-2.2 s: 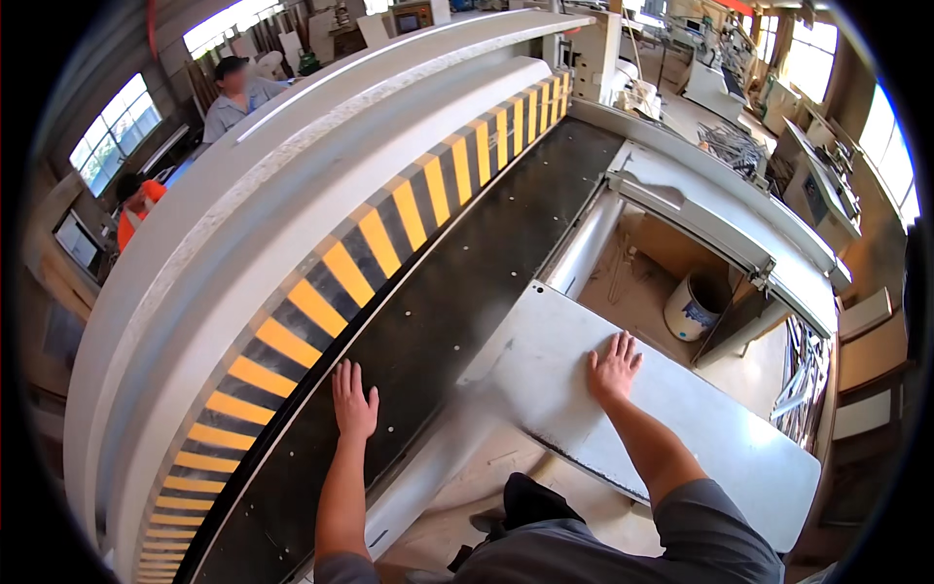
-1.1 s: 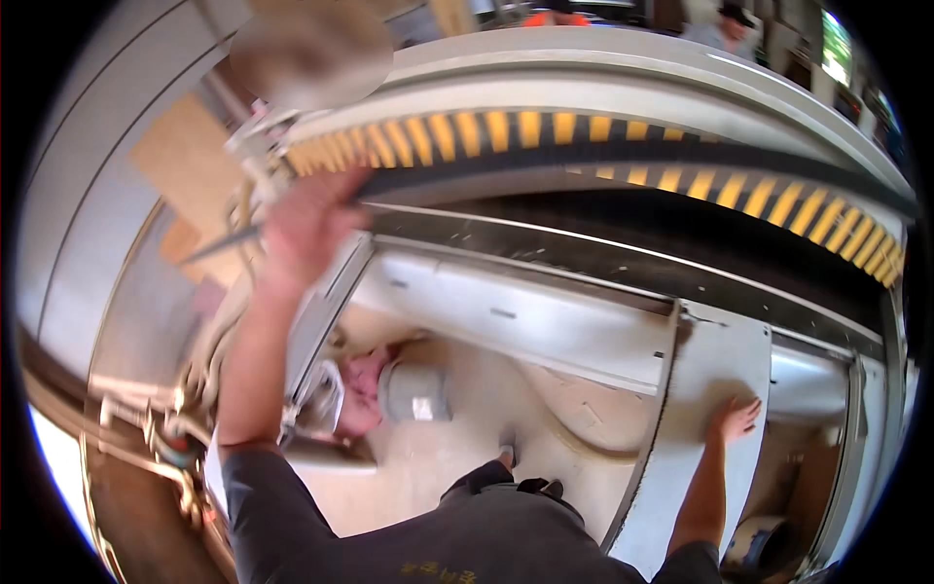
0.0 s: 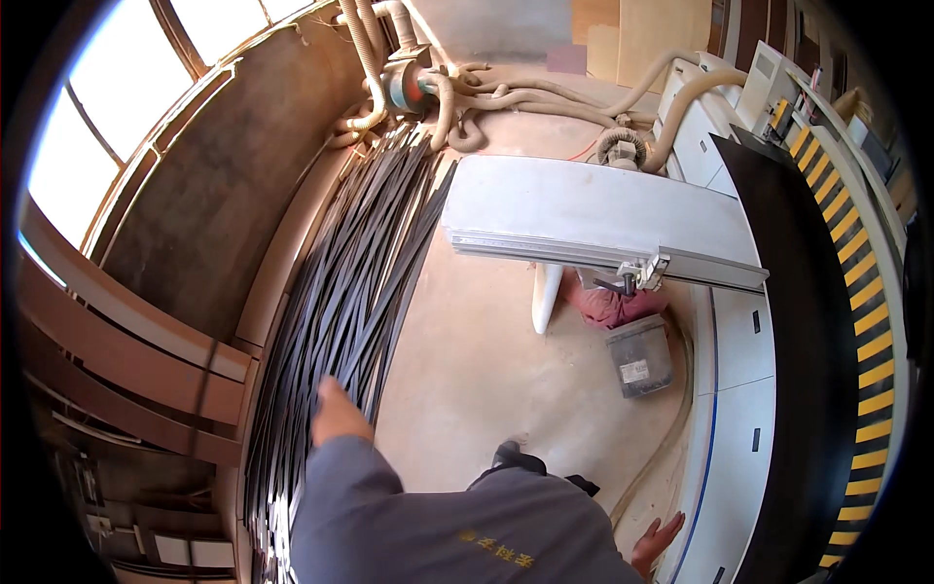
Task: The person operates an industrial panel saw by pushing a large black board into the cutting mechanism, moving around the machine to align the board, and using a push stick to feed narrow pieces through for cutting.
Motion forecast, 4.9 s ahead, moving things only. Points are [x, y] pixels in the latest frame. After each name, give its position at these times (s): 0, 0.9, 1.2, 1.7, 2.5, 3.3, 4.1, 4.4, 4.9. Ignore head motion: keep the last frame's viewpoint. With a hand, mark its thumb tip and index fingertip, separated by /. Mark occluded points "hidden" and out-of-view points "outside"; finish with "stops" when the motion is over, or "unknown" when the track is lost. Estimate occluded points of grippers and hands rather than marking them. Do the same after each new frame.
large black board: [810, 343] [811, 484] [806, 495] [801, 498] [805, 511] [804, 517] stops
left hand: [335, 368]/[335, 379] [748, 443]/[732, 449] [755, 447]/[741, 453] [747, 442]/[727, 442] [760, 443]/[743, 448] [764, 444]/[746, 455] stops
right hand: [662, 519]/[682, 512] outside outside outside outside stops

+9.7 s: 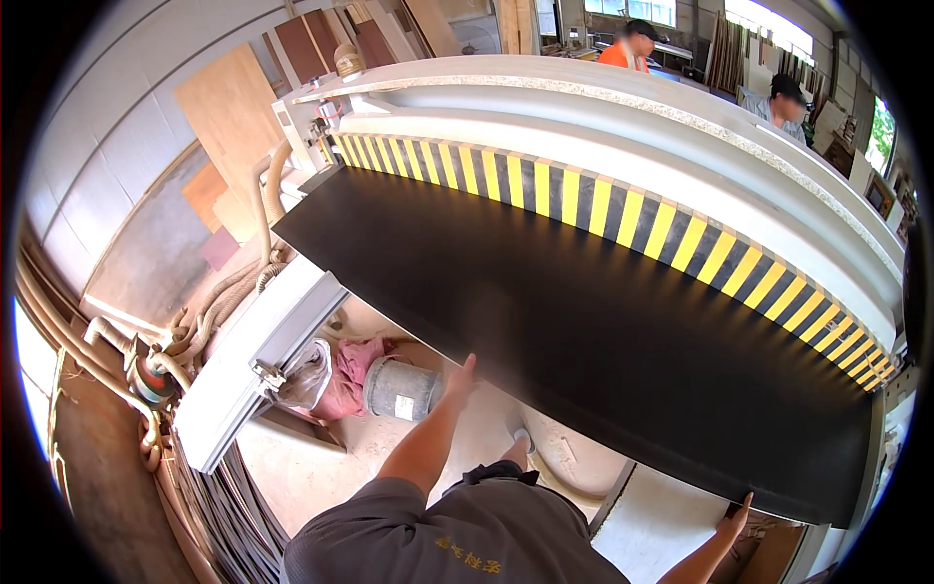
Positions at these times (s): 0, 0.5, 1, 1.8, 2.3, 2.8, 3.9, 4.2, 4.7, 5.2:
large black board: [572, 323] [570, 321] [572, 321] [576, 325] [567, 320] [542, 324] [462, 452] [444, 481] [441, 518] [489, 575]
left hand: [471, 355]/[477, 368] [470, 354]/[475, 368] [470, 353]/[475, 368] [477, 362]/[476, 363] [474, 351]/[482, 369] [455, 356]/[464, 377] [344, 492]/[355, 508] [325, 508]/[336, 522] [312, 527]/[318, 544] [292, 475]/[285, 459]
right hand: [753, 492]/[742, 487] [753, 490]/[742, 486] [754, 491]/[743, 486] [753, 493]/[743, 488] [758, 488]/[749, 490] [755, 504]/[763, 503] outside outside outside outside

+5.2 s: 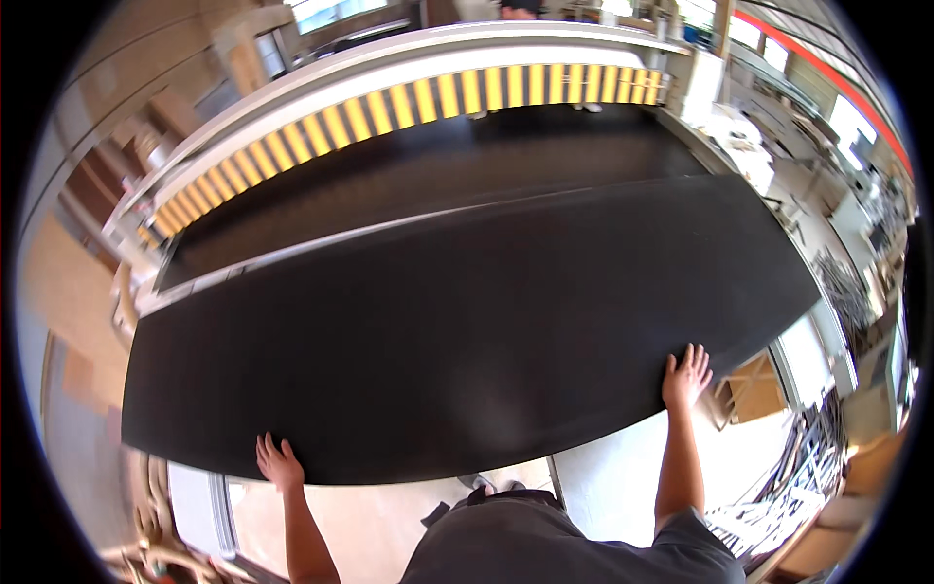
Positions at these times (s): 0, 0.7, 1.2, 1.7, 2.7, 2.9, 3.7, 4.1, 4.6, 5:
large black board: [474, 336] [519, 322] [521, 322] [515, 324] [524, 318] [519, 318] [517, 309] [508, 311] [499, 299] [454, 258]

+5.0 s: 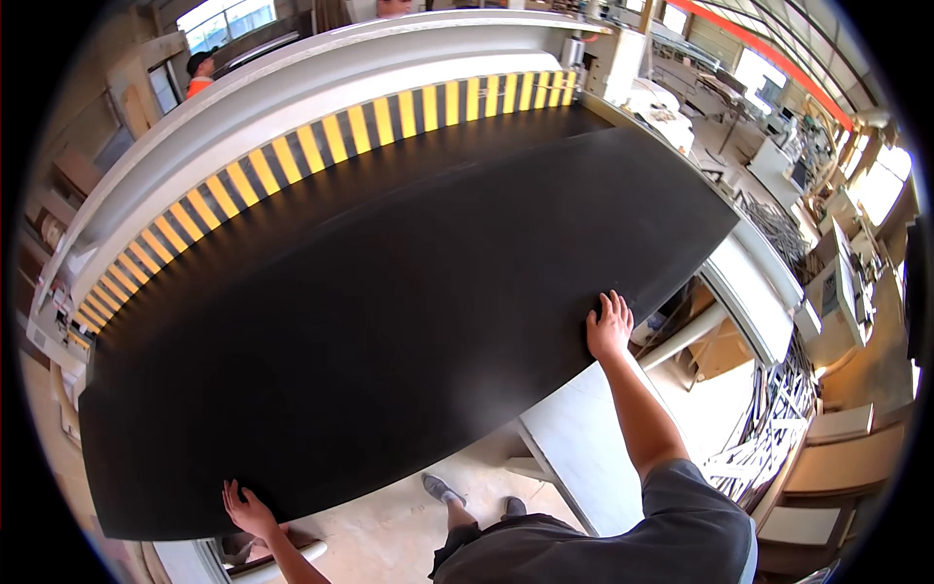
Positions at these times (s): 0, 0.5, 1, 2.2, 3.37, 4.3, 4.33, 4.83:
large black board: [409, 321] [361, 283] [364, 249] [377, 212] [381, 211] stops
left hand: [241, 490]/[234, 482] [224, 432]/[217, 424] [216, 406]/[207, 396] [215, 367]/[205, 361] [213, 363]/[206, 358] unknown
right hand: [596, 312]/[607, 293] [563, 275]/[575, 261] [549, 255]/[561, 242] [517, 218]/[529, 204] [514, 215]/[527, 203] stops

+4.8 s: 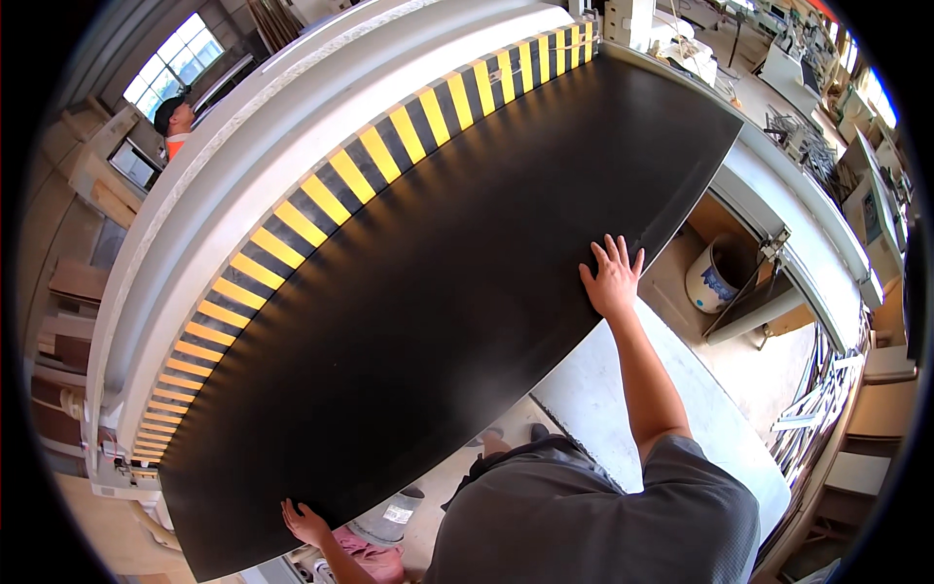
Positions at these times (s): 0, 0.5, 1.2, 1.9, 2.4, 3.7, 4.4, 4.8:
large black board: [432, 304] [434, 303] [430, 307] [431, 306] [430, 307] [438, 300] [438, 263] [436, 276]
large black board: [364, 231] [364, 231] [364, 231] [364, 231] [364, 231] [364, 231] [364, 231] [497, 339]
left hand: [298, 504]/[289, 500] [296, 502]/[289, 502] [295, 502]/[284, 501] [299, 500]/[280, 502] [301, 498]/[289, 500] [305, 494]/[296, 495] [329, 449]/[308, 450] [339, 460]/[332, 459]
right hand: [587, 265]/[600, 242] [586, 265]/[600, 243] [586, 264]/[602, 241] [584, 264]/[601, 239] [583, 263]/[600, 238] [583, 262]/[599, 238] [543, 256]/[559, 232] [530, 290]/[535, 277]

